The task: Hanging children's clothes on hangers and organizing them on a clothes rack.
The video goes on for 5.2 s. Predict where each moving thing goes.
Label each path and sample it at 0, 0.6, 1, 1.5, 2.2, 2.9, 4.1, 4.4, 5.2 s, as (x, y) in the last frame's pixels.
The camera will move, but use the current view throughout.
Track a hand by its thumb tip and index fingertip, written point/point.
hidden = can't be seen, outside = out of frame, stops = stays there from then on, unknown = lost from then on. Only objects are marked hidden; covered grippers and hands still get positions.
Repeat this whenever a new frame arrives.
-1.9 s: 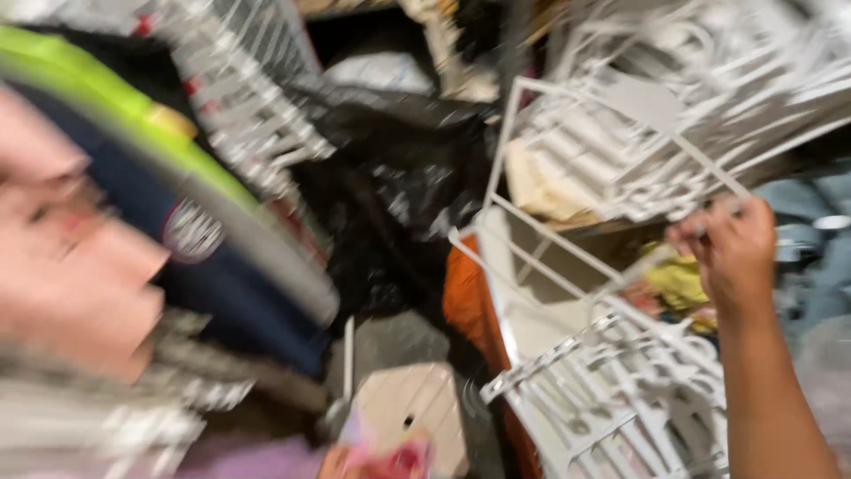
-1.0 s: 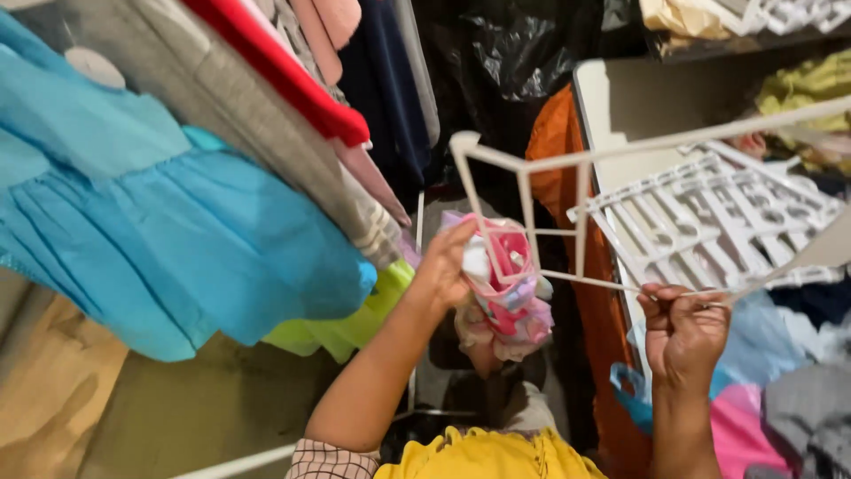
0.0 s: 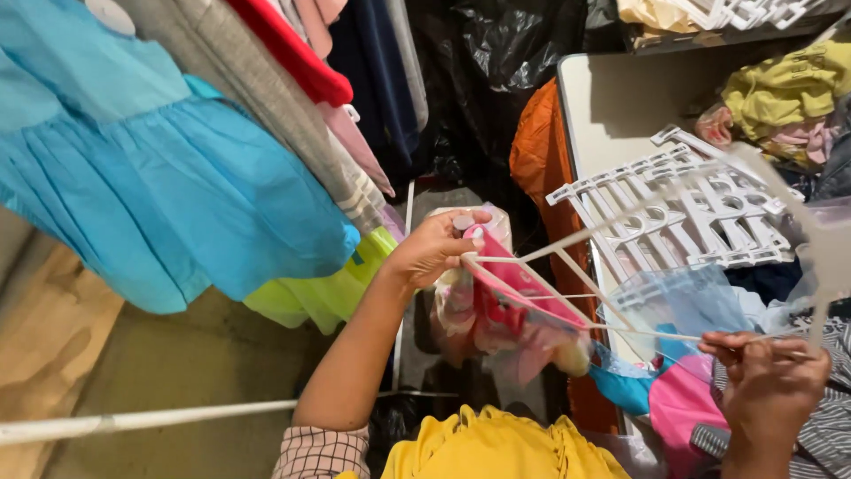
white plastic frame hanger: (665, 259) (656, 234) (637, 310) (650, 241) (639, 236) (609, 261) (498, 329) (501, 339) (525, 335)
pink cartoon princess dress: (508, 299) (515, 303) (500, 292) (505, 301) (507, 313) (505, 305) (482, 355) (490, 359) (520, 338)
left hand: (482, 239)/(490, 219) (465, 204)/(481, 214) (461, 196)/(471, 208) (447, 228)/(466, 217) (455, 247)/(465, 232) (463, 234)/(473, 216) (401, 335)/(405, 342) (398, 358)/(409, 378) (436, 345)/(444, 350)
right hand: (751, 341)/(762, 353) (755, 330)/(754, 353) (742, 332)/(763, 338) (746, 316)/(765, 327) (729, 319)/(746, 332) (674, 315)/(693, 315) (539, 347)/(536, 338) (573, 336)/(579, 324) (602, 322)/(606, 319)

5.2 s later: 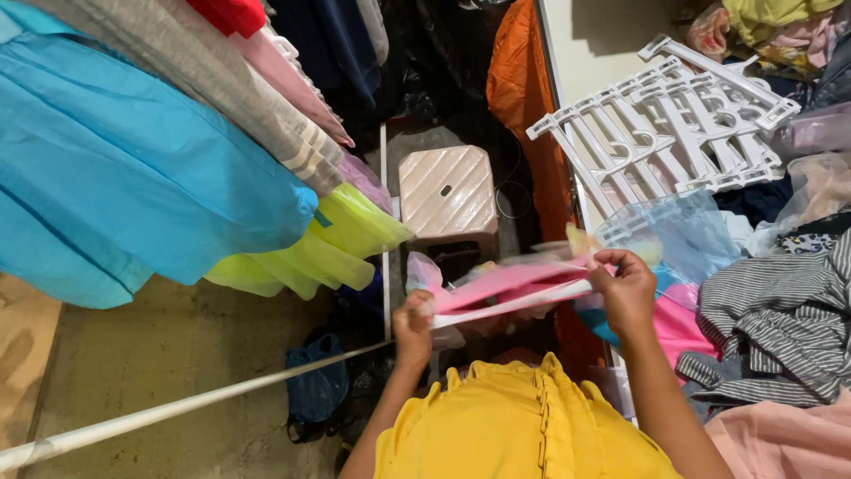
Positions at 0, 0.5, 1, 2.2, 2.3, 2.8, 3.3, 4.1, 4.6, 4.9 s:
white plastic frame hanger: (512, 286) (512, 306) (529, 300) (516, 308) (511, 307) (525, 299) (517, 325) (525, 341) (512, 348) (521, 333)
pink cartoon princess dress: (508, 290) (482, 316) (508, 325) (497, 311) (491, 309) (484, 307) (471, 305) (495, 326) (489, 327) (489, 321)
left hand: (423, 307)/(432, 310) (415, 279)/(428, 293) (438, 314)/(446, 273) (434, 285)/(436, 276) (431, 281)/(432, 273) (405, 272)/(400, 265) (393, 260)/(387, 261) (419, 322)/(419, 315) (401, 304)/(396, 303) (405, 308)/(394, 291)
right hand: (589, 264)/(593, 260) (565, 328)/(540, 305) (571, 313)/(554, 294) (573, 334)/(540, 308) (565, 344)/(535, 312) (566, 336)/(546, 306) (560, 357)/(534, 324) (577, 362)/(552, 334) (559, 378)/(535, 342) (573, 363)/(543, 331)

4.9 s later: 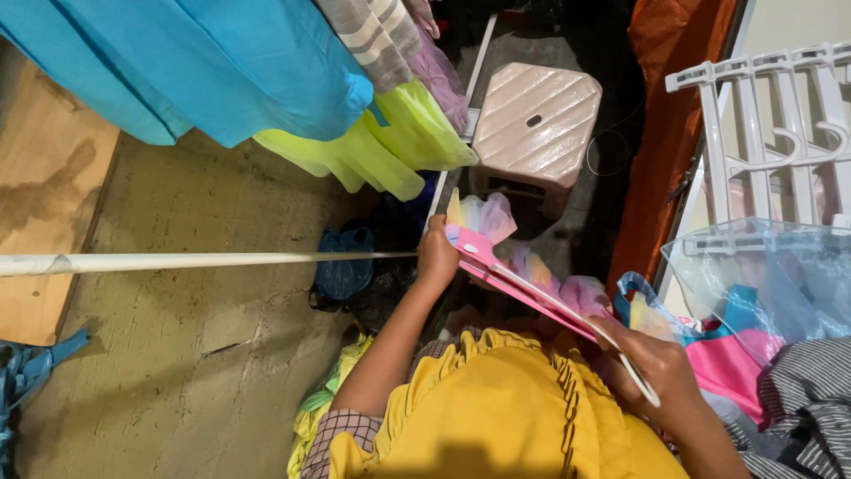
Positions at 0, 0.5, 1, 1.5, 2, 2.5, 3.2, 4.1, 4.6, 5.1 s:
white plastic frame hanger: (561, 306) (573, 311) (562, 321) (564, 329) (574, 287) (606, 298) (634, 353) (621, 356) (621, 351) (599, 316)
pink cartoon princess dress: (532, 282) (533, 276) (526, 275) (506, 255) (526, 229) (576, 269) (553, 243) (572, 278) (573, 265) (536, 224)
left hand: (448, 237)/(443, 217) (447, 241)/(444, 215) (473, 236)/(466, 218) (486, 211)/(471, 197) (554, 248)/(551, 210) (555, 225)/(546, 197) (620, 297)/(636, 266) (538, 275)/(536, 255) (535, 224)/(541, 220) (551, 244)/(553, 220)
right hand: (607, 358)/(591, 316) (634, 359)/(609, 317) (622, 367)/(594, 322) (602, 328)/(562, 315) (569, 309)/(556, 282) (639, 312)/(618, 294) (589, 271)/(582, 263) (577, 295)/(561, 278) (571, 258)/(555, 251) (569, 214)/(550, 220)

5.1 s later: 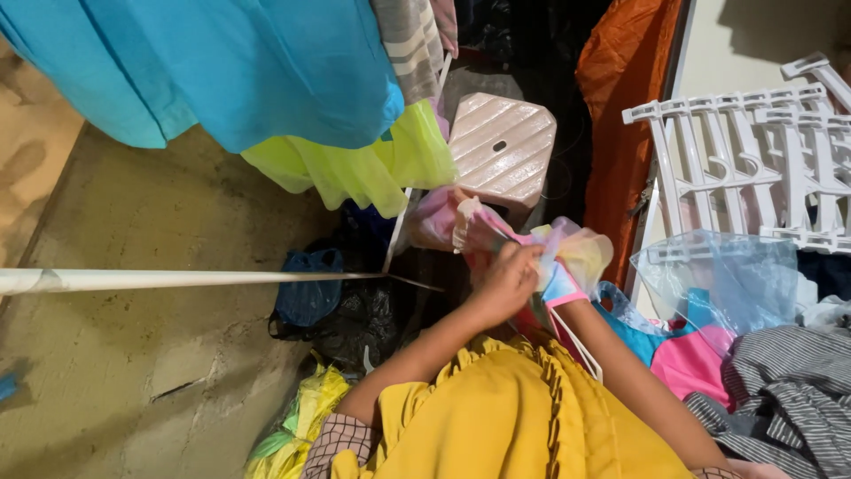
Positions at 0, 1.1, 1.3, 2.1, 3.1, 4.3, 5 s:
white plastic frame hanger: (574, 341) (566, 329) (567, 330) (569, 283) (578, 247) (539, 211) (492, 227)
pink cartoon princess dress: (519, 253) (524, 256) (521, 254) (531, 275) (540, 281) (526, 253) (492, 265)
left hand: (543, 274)/(544, 250) (547, 293)/(544, 277) (532, 274)/(531, 262) (487, 218)/(488, 209) (501, 226)/(503, 219) (457, 215)/(462, 190) (400, 227)/(399, 229)
right hand: (544, 243)/(526, 248) (524, 252)/(520, 240) (520, 260)/(523, 242) (639, 354)/(586, 279) (615, 268)/(608, 250) (607, 232)/(609, 226) (625, 269)/(622, 255)

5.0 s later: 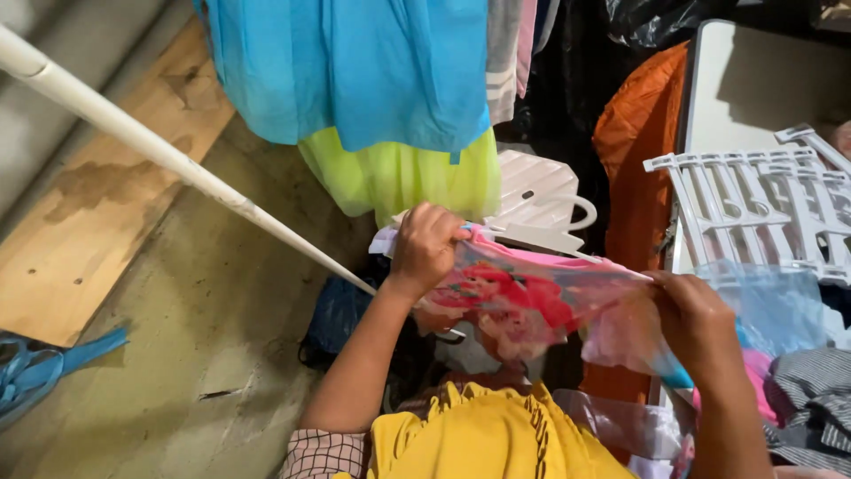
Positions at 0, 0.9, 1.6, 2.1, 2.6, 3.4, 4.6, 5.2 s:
white plastic frame hanger: (539, 241) (531, 213) outside outside outside hidden hidden hidden
pink cartoon princess dress: (519, 295) (525, 281) (499, 166) outside outside (422, 97) stops
left hand: (458, 231)/(459, 231) (408, 196)/(414, 178) (442, 231)/(400, 209) (463, 268)/(436, 248) unknown
right hand: (655, 292)/(652, 278) (633, 259)/(627, 248) (656, 45)/(649, 61) outside outside (518, 338)/(519, 329) outside outside

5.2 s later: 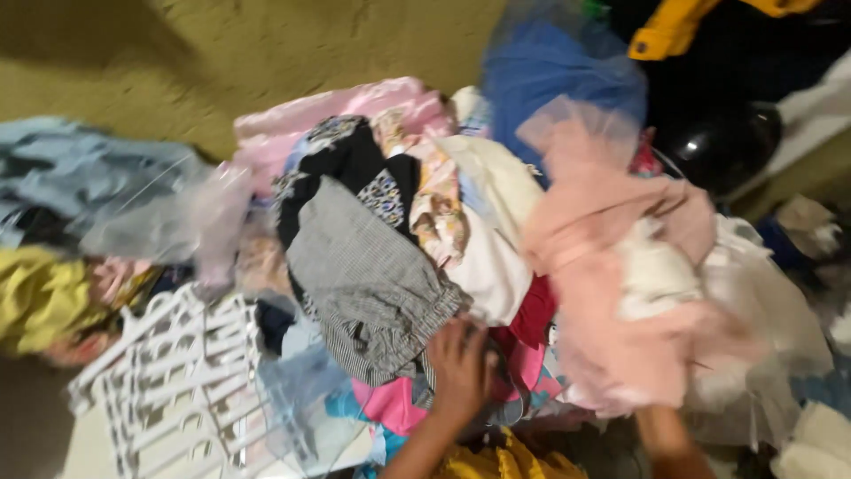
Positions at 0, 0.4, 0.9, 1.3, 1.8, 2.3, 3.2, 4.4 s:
peach tulle dress with cream top: (632, 273) (566, 354) (553, 400) (581, 413) (598, 412) (575, 426) outside outside
left hand: (493, 353)/(478, 323) (514, 364)/(498, 326) (531, 403)/(531, 380) (524, 464)/(519, 433) outside/(554, 435) outside/(454, 469) outside outside
right hand: (603, 390)/(608, 369) (580, 411)/(586, 377) (716, 434)/(710, 415) (609, 473)/(583, 445) (615, 446)/(605, 423) (643, 448)/(632, 427) outside (533, 473)/(509, 477)

